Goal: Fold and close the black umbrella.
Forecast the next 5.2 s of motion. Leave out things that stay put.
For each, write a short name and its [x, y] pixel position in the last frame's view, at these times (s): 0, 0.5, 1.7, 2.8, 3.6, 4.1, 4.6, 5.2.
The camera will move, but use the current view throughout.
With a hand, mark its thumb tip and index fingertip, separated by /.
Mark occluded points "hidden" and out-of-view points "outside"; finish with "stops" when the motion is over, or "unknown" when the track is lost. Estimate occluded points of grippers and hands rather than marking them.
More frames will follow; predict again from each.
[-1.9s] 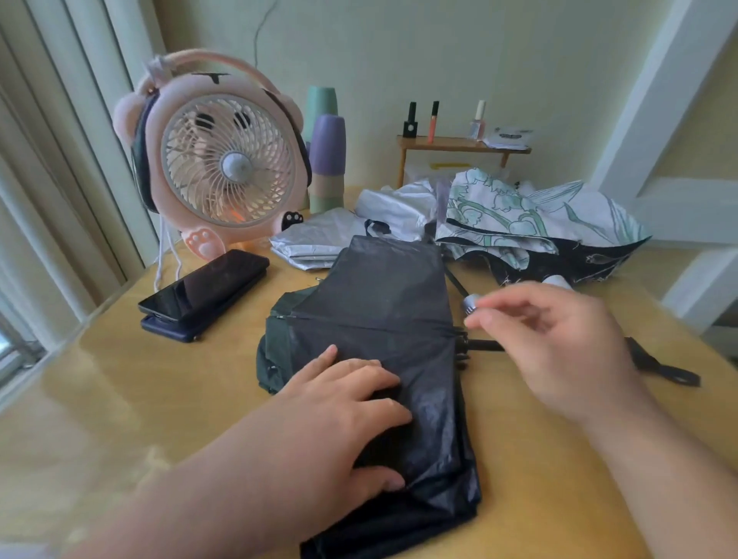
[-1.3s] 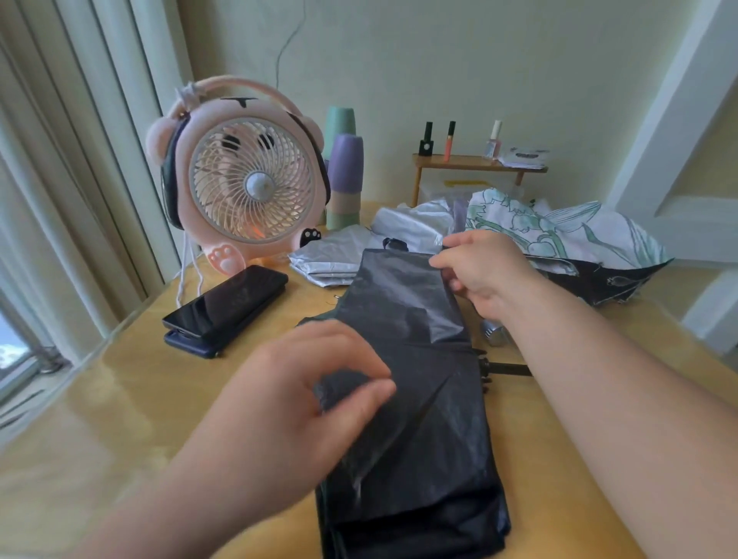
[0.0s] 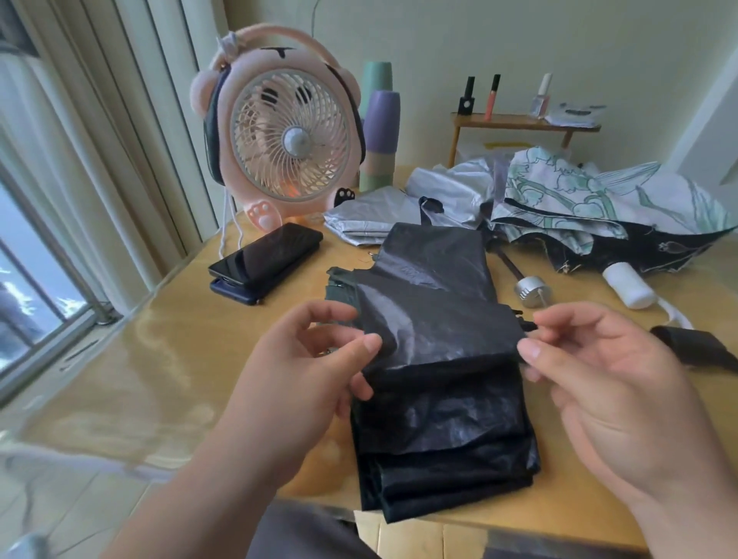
black folding umbrella: [432, 352] [432, 352] [434, 350] [423, 336] [423, 333] [420, 340] [423, 356] [421, 356]
left hand: [372, 340]/[354, 319] [391, 359]/[373, 323] [384, 455]/[379, 411] [432, 459]/[437, 413] [433, 442]/[433, 418] [437, 464]/[442, 420] [376, 395]/[335, 403] [390, 388]/[358, 416]
right hand: [529, 356]/[529, 323] [517, 361]/[522, 330] [519, 410]/[518, 399] [518, 305]/[512, 296] [457, 211]/[457, 187] [518, 304]/[507, 265] [507, 425]/[512, 418] [500, 411]/[502, 376]

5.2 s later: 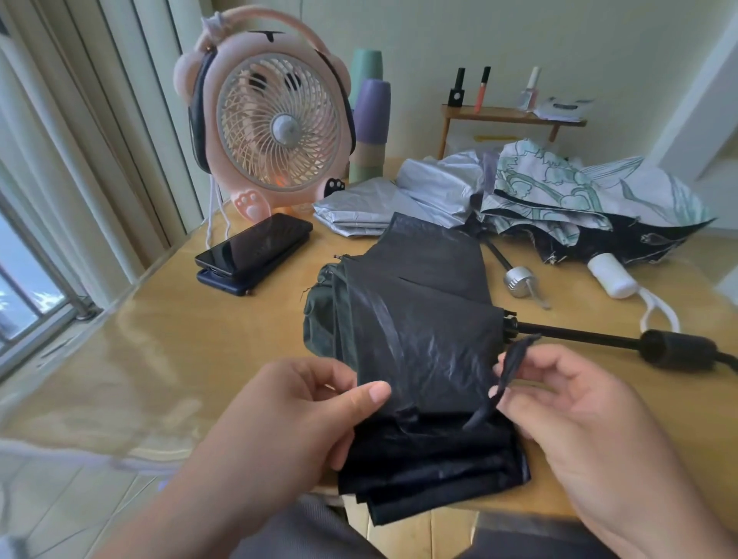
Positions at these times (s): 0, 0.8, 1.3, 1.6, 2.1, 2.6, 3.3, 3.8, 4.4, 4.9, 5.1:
black folding umbrella: [415, 343] [417, 341] [427, 343] [429, 340] [431, 339] [431, 335] [429, 345] [431, 351] [435, 355] [429, 351] [429, 349]
left hand: [384, 375]/[352, 403] [390, 443]/[372, 426] [430, 372]/[432, 332] [444, 392]/[428, 300] [459, 439]/[437, 301] [458, 463]/[440, 302] [454, 395]/[434, 337] [408, 336]/[359, 293] [400, 368]/[382, 333] [366, 371]/[364, 362] [376, 342]/[367, 355]
right hand: [492, 397]/[494, 362] [480, 421]/[474, 404] [484, 419]/[470, 406] [490, 425]/[469, 408] [476, 255]/[487, 241] [452, 231]/[484, 194] [510, 320]/[502, 303] [494, 344]/[493, 323] [499, 355]/[507, 340] [497, 374]/[498, 363] [499, 381]/[495, 370]

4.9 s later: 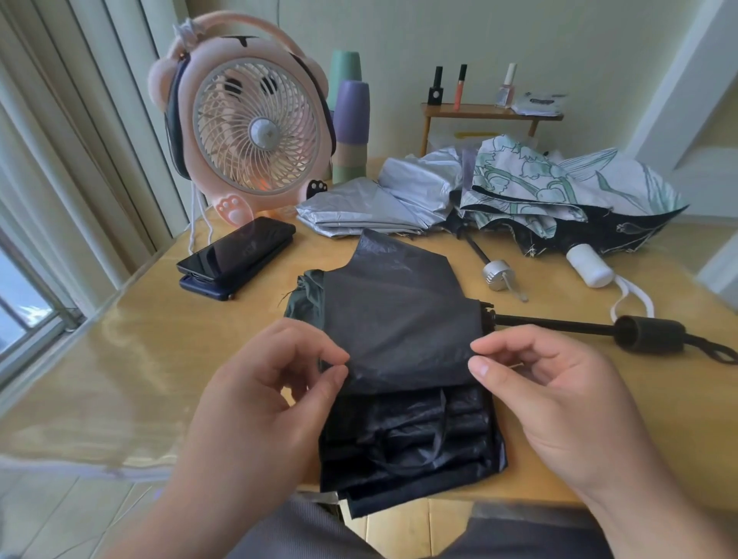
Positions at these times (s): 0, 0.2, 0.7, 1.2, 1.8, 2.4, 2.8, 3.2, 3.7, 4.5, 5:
black folding umbrella: [404, 346] [405, 344] [409, 342] [411, 339] [409, 340] [400, 356] [401, 358] [405, 360] [402, 361] [415, 378] [398, 367]
left hand: [343, 368]/[339, 359] [352, 339]/[343, 352] [406, 356]/[402, 309] [415, 344]/[415, 286] [400, 339]/[400, 320] [416, 279]/[417, 278] [364, 287]/[338, 278] [357, 328]/[346, 289] [344, 300]/[334, 288] [422, 418]/[413, 378] [390, 294]/[390, 302]
right hand: [472, 365]/[471, 354] [475, 373]/[469, 361] [485, 284]/[483, 265] [419, 254]/[430, 233] [467, 246]/[475, 219] [455, 318]/[457, 306] [463, 296]/[474, 287] [452, 308]/[474, 289] [461, 312]/[458, 302] [469, 411]/[443, 378] [432, 400]/[437, 370]

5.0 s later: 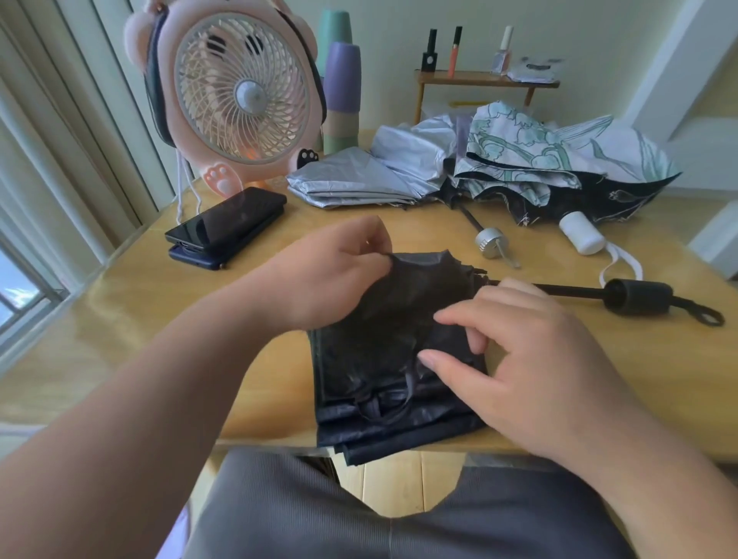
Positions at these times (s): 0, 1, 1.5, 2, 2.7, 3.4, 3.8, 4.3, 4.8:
left hand: [383, 257]/[383, 264] [377, 238]/[378, 246] [379, 241]/[380, 247] [401, 254]/[394, 269] [380, 326]/[402, 273] [388, 287]/[391, 305] [398, 254]/[388, 236] [372, 275]/[369, 266] [395, 263]/[417, 259]
right hand: [426, 355]/[430, 328] [459, 317]/[444, 309] [454, 362]/[480, 353] [379, 398]/[369, 367] [381, 407]/[394, 424] [420, 266]/[435, 304] [397, 269]/[396, 260] [422, 291]/[415, 279] [458, 283]/[432, 260]

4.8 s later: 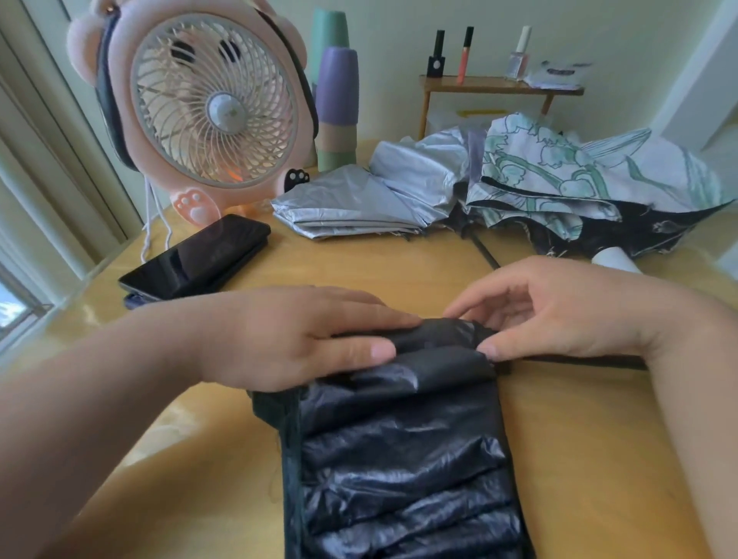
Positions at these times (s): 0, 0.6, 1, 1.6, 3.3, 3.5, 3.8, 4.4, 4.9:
black folding umbrella: [392, 409] [399, 407] [400, 407] [392, 430] [399, 414] [395, 409] [393, 409] [389, 409] [392, 442]
left hand: [395, 344]/[424, 324] [379, 339]/[422, 313] [389, 353]/[426, 301] [365, 406]/[416, 317] [376, 423]/[416, 329] [362, 377]/[371, 369] unknown
right hand: [477, 354]/[443, 323] [471, 320]/[464, 324] [460, 330]/[484, 365] [468, 412]/[493, 446] [462, 386]/[447, 367] [479, 346]/[459, 344] unknown

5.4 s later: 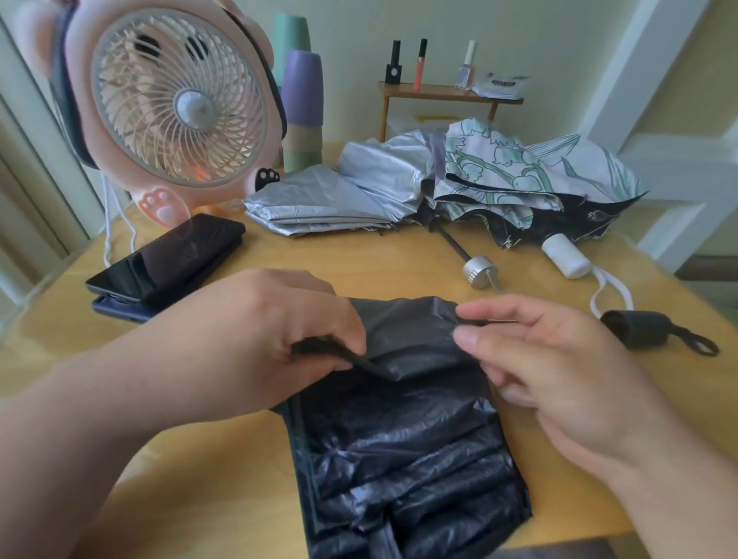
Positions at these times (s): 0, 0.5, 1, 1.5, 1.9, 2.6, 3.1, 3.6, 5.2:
black folding umbrella: [394, 398] [396, 400] [400, 401] [398, 400] [401, 399] [400, 409] [396, 393] [392, 388] [405, 186]
left hand: [349, 364]/[354, 359] [367, 370]/[354, 383] [366, 379]/[371, 387] [357, 375]/[370, 375] [372, 396]/[381, 361] [411, 393]/[443, 306] [379, 406]/[397, 299] [395, 296]/[391, 273] [407, 221]/[402, 195]
right hand: [454, 340]/[450, 323] [468, 323]/[456, 294] [474, 348]/[466, 294] [469, 338]/[470, 303] [468, 366]/[464, 347] [455, 288]/[448, 277] [420, 278]/[451, 306] [416, 276]/[454, 306] outside/[560, 8]

